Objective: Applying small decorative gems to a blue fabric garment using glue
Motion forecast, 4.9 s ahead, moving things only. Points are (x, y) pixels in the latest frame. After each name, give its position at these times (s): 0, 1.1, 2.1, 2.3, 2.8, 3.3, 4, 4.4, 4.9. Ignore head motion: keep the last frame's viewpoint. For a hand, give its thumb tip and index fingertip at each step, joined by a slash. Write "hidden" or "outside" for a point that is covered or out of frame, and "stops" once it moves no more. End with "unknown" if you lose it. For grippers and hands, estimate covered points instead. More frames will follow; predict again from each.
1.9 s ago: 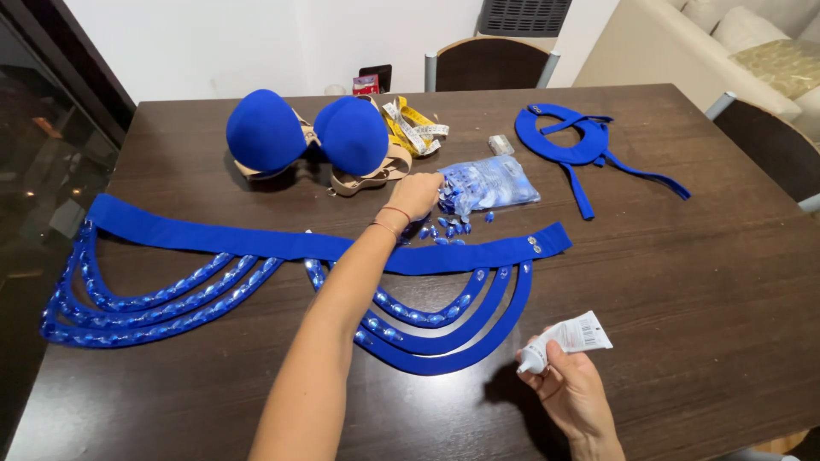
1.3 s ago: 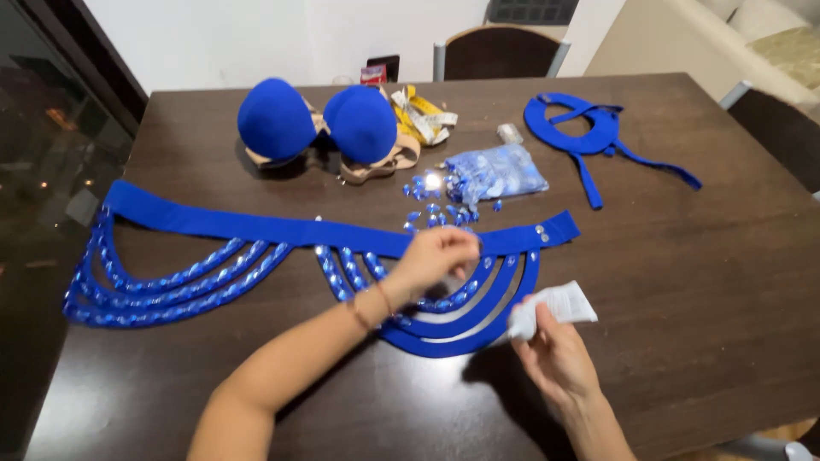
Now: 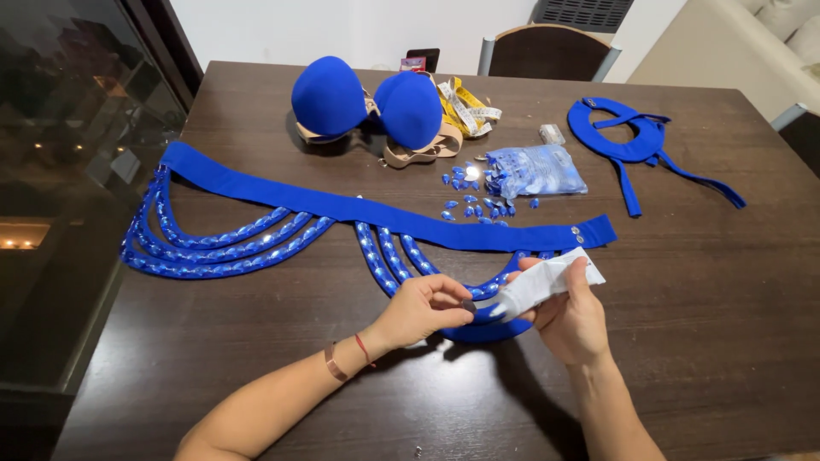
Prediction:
glue tube: (547, 280) (537, 320) (536, 324) (537, 324) (541, 321) (542, 323) (533, 326) (538, 322) (508, 371)
small blue gem: (468, 306) (465, 299) (468, 302) (467, 302) (468, 301) (469, 300) (468, 300) (465, 297) (460, 287)
left hand: (469, 318)/(469, 295) (470, 314)/(467, 294) (471, 319)/(471, 296) (471, 318)/(469, 296) (472, 317)/(469, 297) (471, 316)/(468, 296) (471, 316)/(469, 296) (470, 313)/(467, 294) (464, 299)/(456, 283)
right hand: (584, 263)/(523, 261) (536, 320)/(527, 306) (536, 323)/(524, 310) (537, 321)/(525, 310) (542, 317)/(528, 307) (544, 318)/(531, 308) (534, 320)/(522, 312) (527, 329)/(532, 306) (505, 370)/(502, 354)

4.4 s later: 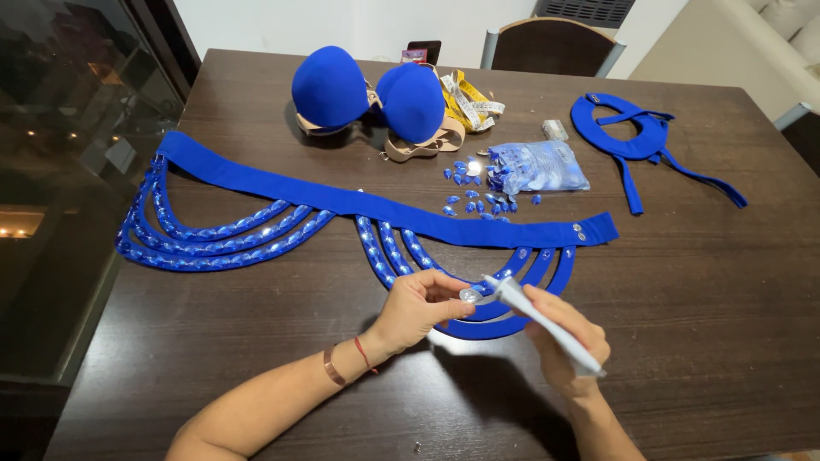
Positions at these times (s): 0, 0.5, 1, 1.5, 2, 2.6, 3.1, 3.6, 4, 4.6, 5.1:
glue tube: (545, 323) (510, 371) (499, 386) stops
small blue gem: (468, 295) (463, 285) (484, 312) (496, 343) (498, 371) (500, 352) (484, 302) (456, 306) stops
left hand: (472, 312)/(469, 292) (466, 297)/(459, 281) (482, 325)/(478, 308) (490, 351)/(489, 341) (491, 385)/(491, 370) (492, 353)/(490, 356) (464, 290)/(471, 304) (430, 321)/(437, 291) (437, 312)/(436, 295) (445, 309)/(445, 301) (445, 308)/(445, 303)
right hand: (531, 329)/(536, 306) (506, 369)/(504, 352) (503, 338)/(508, 306) (504, 339)/(497, 351) (511, 376)/(507, 385) (512, 357)/(500, 358) (490, 308)/(491, 293) (462, 315)/(465, 302) stops

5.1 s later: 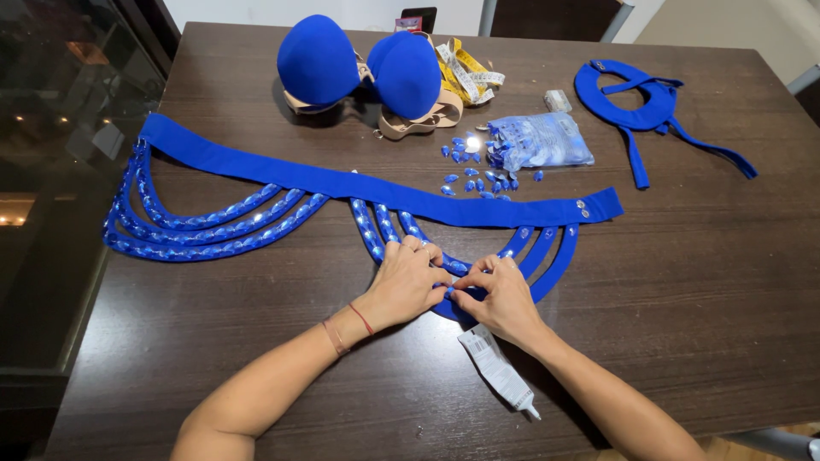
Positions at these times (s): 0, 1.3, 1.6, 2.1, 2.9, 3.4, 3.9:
glue tube: (497, 369) (497, 369) (497, 369) (497, 369) (488, 348) (534, 327) (536, 229)
blue fabric belt with jeweled loops: (356, 186) (357, 188) (350, 187) (297, 199) (295, 192) stops
small blue gem: (450, 291) (398, 309) stops
left hand: (442, 291)/(442, 286) (371, 281)/(360, 186) (356, 272)/(339, 189) (307, 279)/(285, 204) (474, 153)/(472, 156) (474, 133)/(474, 143) (405, 217)/(416, 203)
right hand: (457, 294)/(459, 288) (545, 302)/(555, 219) (534, 288)/(543, 217) (486, 300)/(498, 230) (491, 375)/(492, 314) (537, 333)/(524, 306) (522, 246)/(519, 230)

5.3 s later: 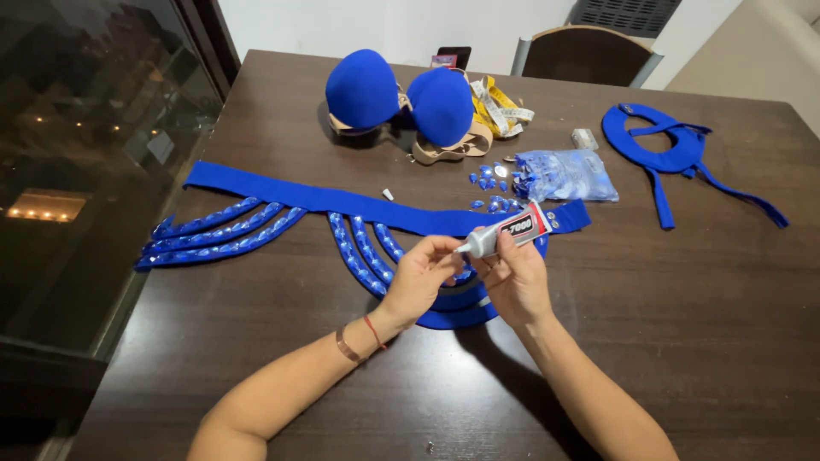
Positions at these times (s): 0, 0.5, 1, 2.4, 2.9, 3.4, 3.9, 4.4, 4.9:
glue tube: (506, 233) (506, 238) (526, 235) (546, 292) (545, 289) (549, 289) (572, 275) (556, 312) (550, 307)
small blue gem: (459, 255) (466, 265) (456, 259) (469, 274) (472, 278) (469, 275) (468, 273) (450, 259) (481, 339)
left hand: (459, 261)/(459, 244) (465, 269)/(460, 252) (454, 265)/(451, 246) (468, 282)/(468, 260) (472, 288)/(471, 266) (467, 283)/(467, 262) (466, 282)/(466, 260) (450, 265)/(446, 248) (476, 342)/(481, 339)
right hand: (503, 233)/(496, 226) (485, 242)/(488, 231) (506, 238)/(515, 226) (507, 283)/(524, 282) (513, 273)/(529, 277) (512, 270)/(526, 273) (526, 260)/(542, 257) (552, 322)/(569, 291) (492, 344)/(479, 347)

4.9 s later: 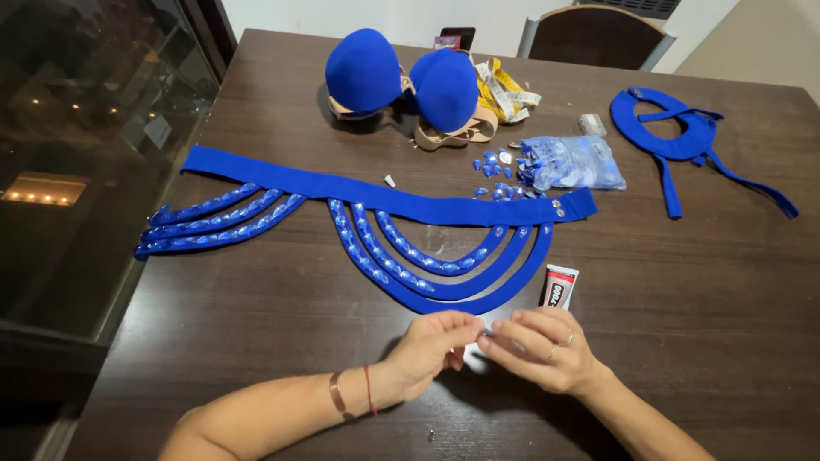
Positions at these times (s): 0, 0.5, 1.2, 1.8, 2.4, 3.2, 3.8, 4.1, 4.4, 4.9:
small blue gem: (486, 330) (480, 350) (471, 331) (420, 290) (391, 286) (392, 285) (389, 285) (386, 284) (396, 289) hidden
left hand: (480, 333)/(485, 330) (475, 352)/(482, 351) (463, 327)/(475, 338) (374, 282)/(360, 283) (382, 290)/(372, 276) (384, 288)/(383, 279) (367, 287)/(378, 281) (368, 281)/(376, 275) (440, 215)/(425, 215) (507, 162)/(509, 166)
right hand: (498, 336)/(484, 340) (499, 360)/(491, 358) (498, 338)/(480, 326) (421, 296)/(427, 284) (393, 292)/(401, 285) (394, 294)/(404, 287) (394, 302)/(396, 289) (392, 301)/(393, 285) (504, 277)/(544, 239) (554, 309)/(574, 281)

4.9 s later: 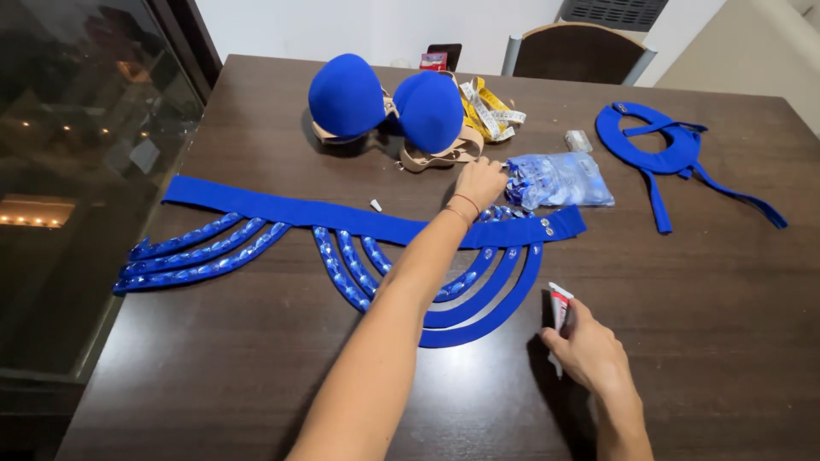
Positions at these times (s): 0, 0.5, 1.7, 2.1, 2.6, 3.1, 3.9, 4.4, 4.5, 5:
glue tube: (560, 323) (610, 284) (508, 315) (543, 326) (540, 366) (540, 368) (546, 370) (545, 377) (546, 381) (545, 337)
small blue gem: hidden hidden (461, 306) (460, 310) (458, 319) (457, 320) (457, 320) (455, 320) (454, 318) (436, 300)
left hand: (496, 178)/(498, 183) (504, 166)/(510, 167) (465, 327)/(462, 310) (457, 325)/(461, 303) (455, 334)/(451, 306) (456, 336)/(452, 307) (454, 333)/(448, 306) (451, 331)/(443, 305) (449, 329)/(441, 304) (431, 307)/(430, 286)
right hand: (548, 332)/(568, 301) (601, 299)/(602, 295) (500, 299)/(495, 287) (522, 303)/(528, 286) (502, 326)/(503, 312) (502, 319)/(502, 309) (508, 319)/(509, 309) (510, 326)/(512, 319) (509, 331)/(515, 322) (502, 311)/(515, 299)

